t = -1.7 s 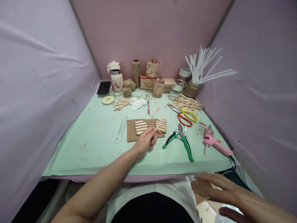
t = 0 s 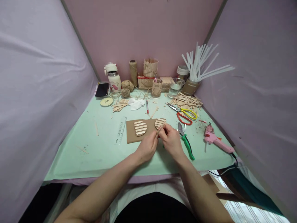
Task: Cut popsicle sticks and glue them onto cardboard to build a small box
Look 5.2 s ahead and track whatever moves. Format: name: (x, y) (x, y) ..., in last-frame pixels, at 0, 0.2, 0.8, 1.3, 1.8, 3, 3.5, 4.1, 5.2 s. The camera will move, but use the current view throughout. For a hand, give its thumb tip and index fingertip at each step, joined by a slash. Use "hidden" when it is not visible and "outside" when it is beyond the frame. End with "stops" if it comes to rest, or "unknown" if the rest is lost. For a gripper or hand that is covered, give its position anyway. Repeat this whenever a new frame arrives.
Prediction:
left hand: (157, 136)/(159, 141) (157, 135)/(159, 139) (158, 133)/(157, 140) (156, 134)/(156, 139) (156, 134)/(159, 139) (159, 135)/(162, 129) (157, 136)/(160, 126) (159, 136)/(166, 129) (160, 139)/(164, 130)
right hand: (161, 129)/(159, 133) (161, 130)/(157, 131) (161, 127)/(159, 133) (161, 128)/(159, 133) (177, 121)/(176, 124) (164, 130)/(162, 129) (163, 129)/(159, 130) (164, 130)/(166, 136) (163, 133)/(163, 135)

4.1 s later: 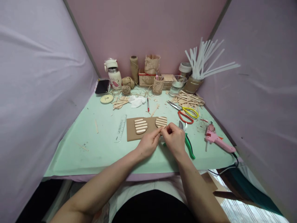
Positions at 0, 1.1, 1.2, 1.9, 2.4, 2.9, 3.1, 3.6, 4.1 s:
wooden popsicle stick: (161, 129) (161, 132) (162, 133) (163, 135) (165, 137) (163, 135) (164, 135) (162, 133) (161, 132)
left hand: (159, 134)/(166, 127) (160, 137)/(164, 129) (159, 138)/(163, 131) (160, 139)/(162, 137) (160, 142)/(164, 140) (159, 140)/(164, 137) (158, 141)/(162, 137) (158, 138)/(162, 135) (158, 137)/(162, 134)
right hand: (164, 129)/(166, 134) (163, 131)/(164, 134) (163, 131)/(165, 137) (165, 132)/(166, 140) (168, 136)/(170, 141) (165, 134)/(166, 140) (166, 134)/(166, 139) stops

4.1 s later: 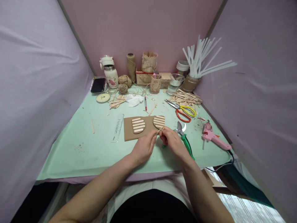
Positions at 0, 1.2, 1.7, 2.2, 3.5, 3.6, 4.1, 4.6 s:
wooden popsicle stick: (159, 131) (154, 129) (145, 123) (147, 128) (147, 128) (147, 128) (149, 131) (147, 128)
left hand: (156, 137)/(160, 134) (154, 131)/(157, 132) (147, 123)/(148, 125) (148, 125)/(151, 127) (148, 125)/(149, 125) (148, 126)/(150, 125) (151, 128)/(153, 127) (152, 127)/(152, 128)
right hand: (163, 131)/(162, 137) (155, 134)/(152, 137) unknown

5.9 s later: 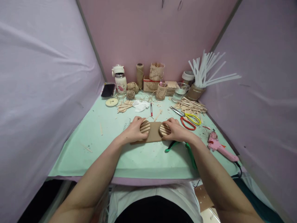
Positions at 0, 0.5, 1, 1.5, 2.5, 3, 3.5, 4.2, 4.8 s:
wooden popsicle stick: hidden hidden hidden hidden (151, 120) (149, 122) (149, 122) (149, 123) (162, 122)
rounded stick-covered cardboard panel: (145, 128) (145, 129) (149, 129) (143, 128) (138, 128) (138, 129) stops
rounded stick-covered cardboard panel: (164, 129) (156, 129) (153, 129) (157, 129) (158, 133) stops
left hand: (146, 134)/(148, 124) (146, 137)/(149, 120) (152, 138)/(156, 124) (143, 135)/(147, 119) (141, 134)/(145, 119) (139, 136)/(143, 120) (139, 135)/(143, 120) (139, 134)/(143, 121) (139, 135)/(141, 125)
right hand: (164, 137)/(161, 125) (153, 139)/(151, 123) (150, 140)/(148, 122) (156, 137)/(153, 118) (158, 116)/(160, 119) (156, 117)/(162, 121) (156, 119)/(161, 122) (155, 119)/(161, 122) (157, 118)/(161, 118)

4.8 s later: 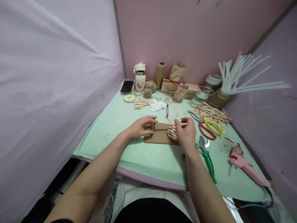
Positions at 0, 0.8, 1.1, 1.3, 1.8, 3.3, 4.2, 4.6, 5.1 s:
wooden popsicle stick: (180, 125) (155, 121) (155, 122) (155, 123) (155, 122) (156, 121) (159, 124) (163, 123) (165, 123)
right hand: (175, 119)/(179, 119) (160, 122)/(155, 123) (160, 123)/(155, 123) (160, 123)/(154, 124) (161, 123)/(155, 123) (160, 122)/(154, 124) (169, 124)/(166, 116) (187, 127)/(185, 121) (185, 130)/(183, 124)

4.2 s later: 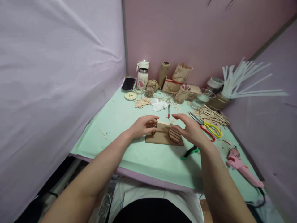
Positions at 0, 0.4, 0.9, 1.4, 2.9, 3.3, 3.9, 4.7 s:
wooden popsicle stick: (164, 124) (168, 123) (171, 123) (168, 123) (174, 129) stops
rounded stick-covered cardboard panel: (154, 127) (156, 126) (157, 125) (156, 126) (154, 126) (157, 127) (160, 130) (160, 130)
pink hot glue gun: (240, 166) (240, 166) (240, 166) (240, 166) hidden (254, 157) (192, 148) (190, 147)
left hand: (158, 130)/(157, 124) (158, 129)/(157, 124) (158, 129)/(158, 124) (159, 129)/(160, 121) (157, 137)/(159, 119) (160, 137)/(164, 119) (160, 140)/(167, 122) (161, 141)/(168, 123)
right hand: (173, 124)/(170, 116) (190, 128)/(188, 123) (188, 132)/(186, 125) (171, 126)/(165, 123) unknown

